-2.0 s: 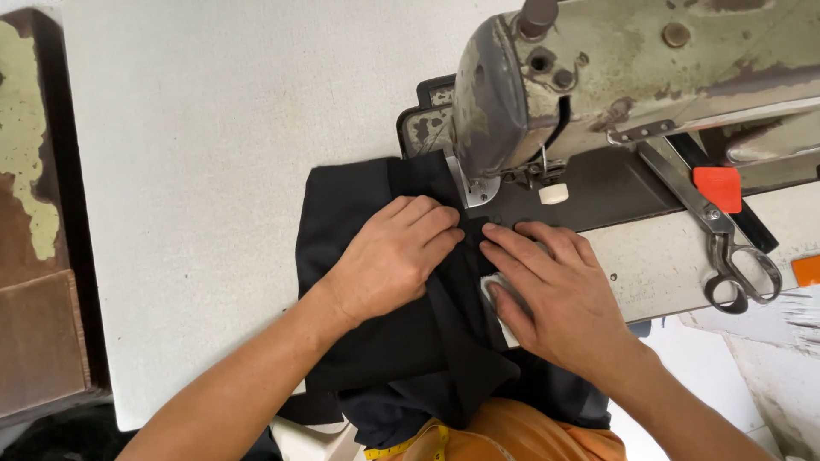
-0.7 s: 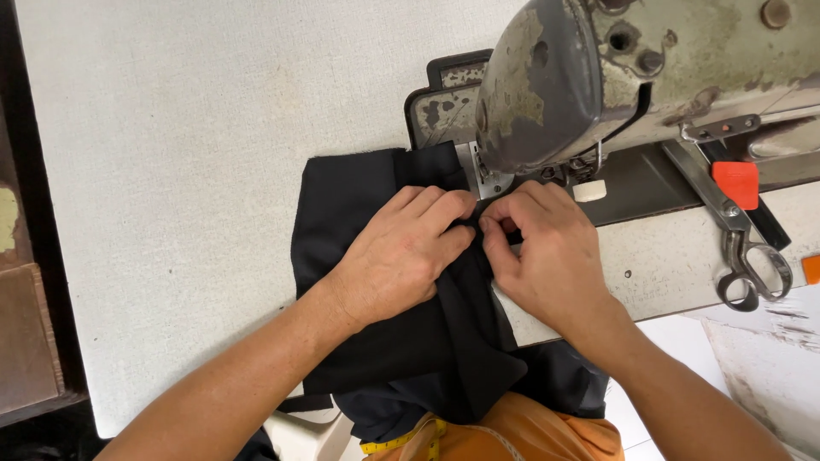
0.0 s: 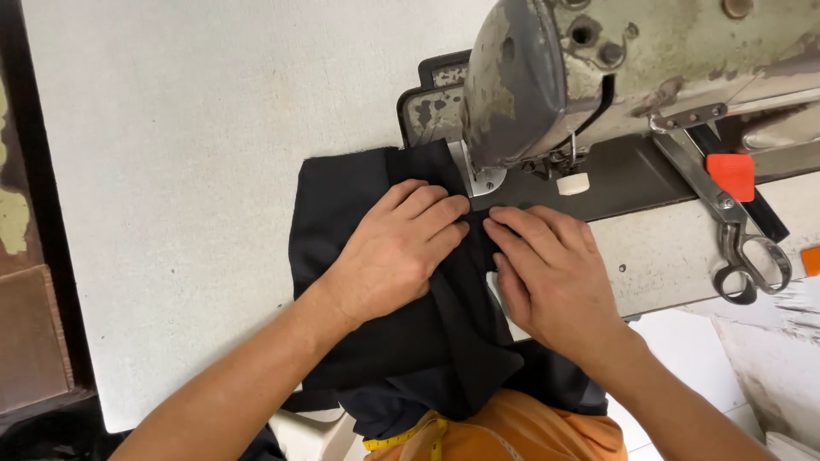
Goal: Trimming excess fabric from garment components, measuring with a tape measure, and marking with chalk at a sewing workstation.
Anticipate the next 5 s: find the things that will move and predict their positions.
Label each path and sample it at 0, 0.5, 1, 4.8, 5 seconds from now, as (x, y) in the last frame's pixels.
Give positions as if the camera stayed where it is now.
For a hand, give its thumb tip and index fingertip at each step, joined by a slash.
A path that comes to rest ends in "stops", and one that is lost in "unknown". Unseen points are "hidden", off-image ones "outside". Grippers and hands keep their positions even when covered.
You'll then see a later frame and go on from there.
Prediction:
black trouser fabric panel: (395, 288) (403, 293) (414, 308) (337, 291) (333, 334)
metal tailor's scissors: (728, 211) (728, 211) (728, 211) (734, 230) (719, 208)
left hand: (441, 225)/(465, 235) (453, 231)/(471, 232) (461, 239)/(475, 234) (303, 238)/(339, 181) (315, 303)/(343, 249)
right hand: (499, 252)/(488, 229) (505, 255)/(482, 219) (514, 184)/(519, 154) (778, 259)/(783, 230) (735, 277)/(734, 229)

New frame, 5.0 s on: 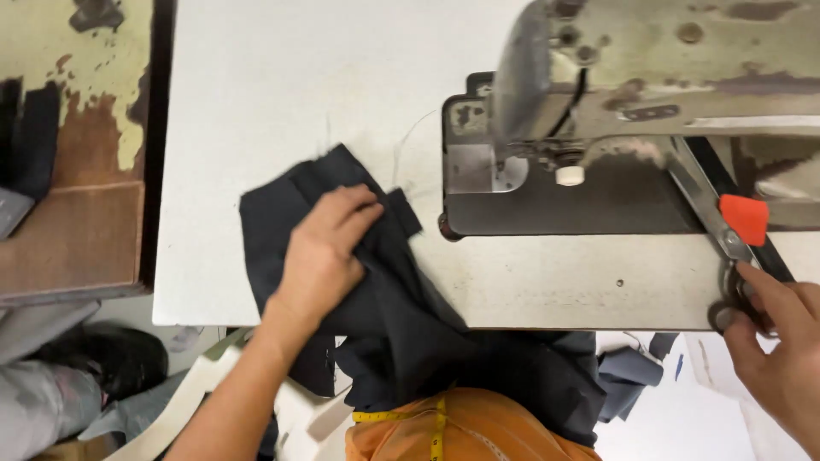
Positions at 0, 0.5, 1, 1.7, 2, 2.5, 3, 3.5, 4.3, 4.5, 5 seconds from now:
black trouser fabric panel: (352, 275) (345, 279) (328, 266) (323, 264) (324, 265) (336, 276) (227, 248) (263, 225) (350, 175) (322, 220) (341, 191)
metal tailor's scissors: (730, 243) (522, 341) (487, 319) (478, 305) (465, 287) (493, 287) (463, 382) (654, 266) (667, 224) stops
left hand: (343, 248)/(377, 204) (345, 268)/(380, 232) (345, 257)/(375, 230) (346, 253)/(373, 230) (345, 251)/(374, 230) (342, 264)/(372, 234) (168, 152)/(123, 126) (290, 137)/(227, 136) (436, 227)/(453, 177) (270, 245)/(222, 206) (307, 142)/(261, 102)
right hand: (738, 313)/(743, 266) (564, 380)/(526, 353) (495, 383)/(496, 313) (488, 364)/(485, 302) (474, 343)/(480, 287) (517, 349)/(506, 290) (521, 425)/(470, 385) (662, 324)/(668, 278) (440, 284)/(449, 228) (412, 309)/(432, 237) (413, 317)/(426, 249)

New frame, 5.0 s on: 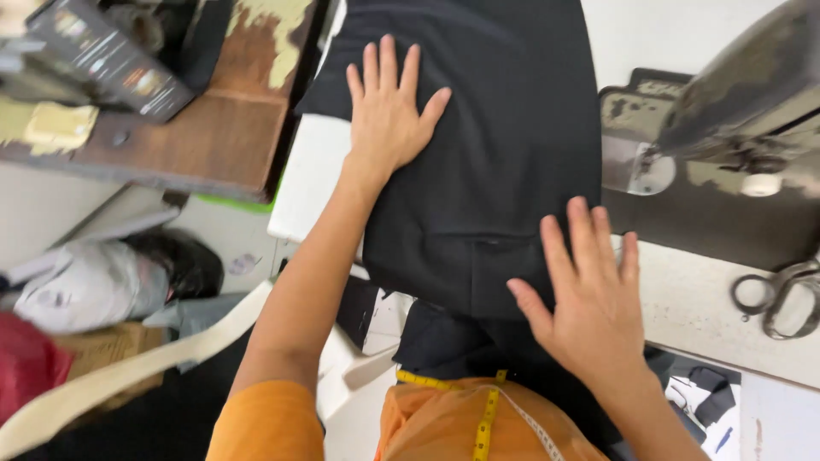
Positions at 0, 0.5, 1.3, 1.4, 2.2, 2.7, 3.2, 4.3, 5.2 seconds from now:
black trouser fabric panel: (474, 147) (502, 155) (499, 153) (491, 146) (526, 114) (536, 123) (533, 118) (537, 107) (541, 114)
left hand: (448, 96)/(415, 49) (480, 136)/(487, 103) (548, 230)/(524, 251) (545, 234)/(509, 249) (569, 184)/(541, 214) (585, 198)/(558, 222) (593, 217)/(576, 217) (600, 222)/(600, 209) (604, 224)/(601, 221)
right hand: (516, 281)/(549, 220) (515, 310)/(543, 256) (509, 302)/(520, 311) (488, 299)/(505, 304) (662, 212)/(679, 205) (595, 261)/(601, 240) (619, 273)/(613, 253) (651, 170)/(687, 172) (627, 223)/(623, 223)

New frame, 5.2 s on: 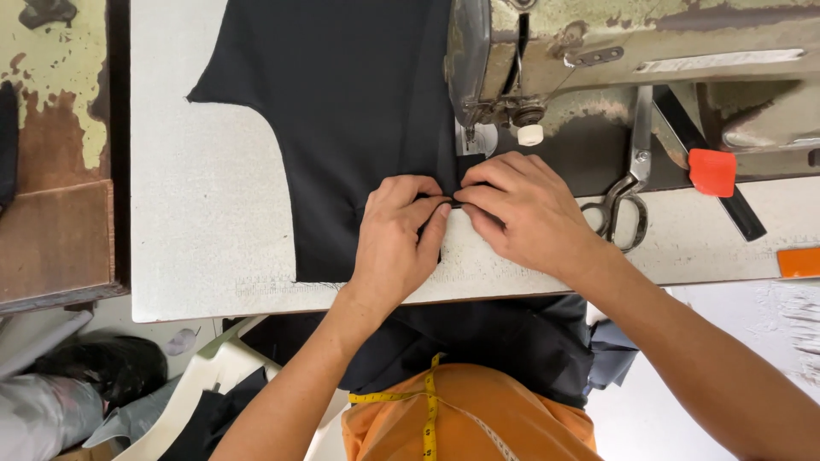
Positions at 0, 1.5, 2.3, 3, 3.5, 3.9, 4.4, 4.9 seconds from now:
left hand: (448, 207)/(449, 203) (443, 205)/(446, 203) (453, 204)/(460, 162) (457, 203)/(459, 158) (456, 201)/(458, 157) (457, 198)/(456, 156) (464, 220)/(458, 205) (426, 150)/(395, 148)
right hand: (466, 199)/(465, 199) (460, 190)/(462, 194) (481, 227)/(469, 200) (486, 146)/(502, 125) (500, 161)/(517, 156) (481, 214)/(464, 194) (480, 206)/(470, 193) (480, 205)/(471, 196)

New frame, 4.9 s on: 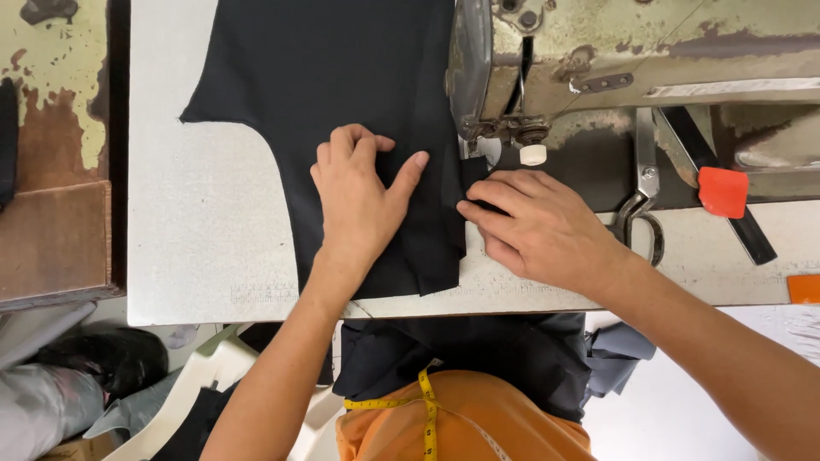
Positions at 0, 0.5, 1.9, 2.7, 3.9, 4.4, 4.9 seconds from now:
black trouser fabric panel: (343, 128) (346, 127) (350, 99) (351, 92) (352, 86) (350, 66) (298, 59)
left hand: (425, 163)/(394, 160) (446, 192)/(427, 199) (455, 182)/(462, 158) (456, 171)/(461, 147) (458, 170)/(464, 146) (462, 129)/(465, 91) (390, 103)/(390, 56)
right hand: (478, 222)/(470, 212) (487, 221)/(469, 208) (498, 182)/(486, 166) (491, 160)/(518, 149) unknown

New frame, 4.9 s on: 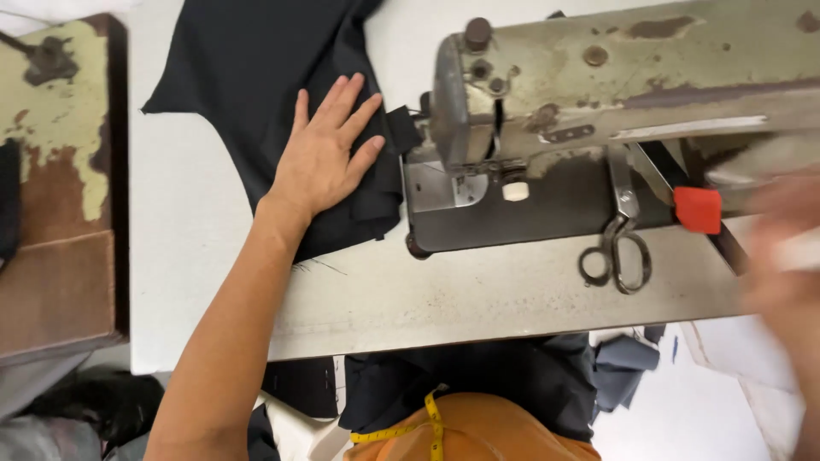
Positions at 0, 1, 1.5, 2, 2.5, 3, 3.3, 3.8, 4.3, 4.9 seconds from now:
black trouser fabric panel: (292, 109) (214, 218) (214, 224) (210, 223) (209, 224) (209, 228) (206, 227) (203, 296) (268, 299) (272, 276)
metal tailor's scissors: (624, 214) (465, 323) (440, 311) (438, 312) (444, 317) (435, 289) (457, 265) (652, 251) (674, 214) (674, 214)
left hand: (380, 144)/(378, 101) (342, 259)/(340, 242) (339, 259)/(335, 240) (339, 261)/(333, 243) (338, 261)/(333, 243) (336, 264)/(331, 245) (321, 270)/(305, 233) (269, 299)/(253, 308) (343, 240)/(366, 209) (252, 253)/(224, 225)
right hand: (694, 235)/(688, 245) (490, 382)/(481, 324) (446, 365)/(451, 304) (446, 371)/(447, 310) (455, 370)/(457, 315) (453, 347)/(443, 287) (480, 332)/(460, 278) (668, 310)/(662, 261) (507, 320)/(497, 284) (389, 331)/(380, 283)

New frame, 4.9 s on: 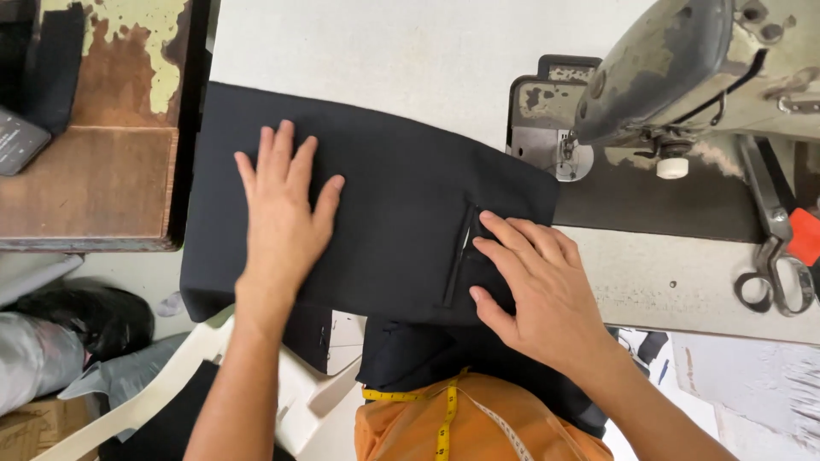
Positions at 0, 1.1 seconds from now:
black trouser fabric panel: (365, 211) (47, 47)
left hand: (345, 184)/(322, 148) (144, 43)/(135, 13)
right hand: (476, 291)/(476, 241) (371, 145)/(345, 147)

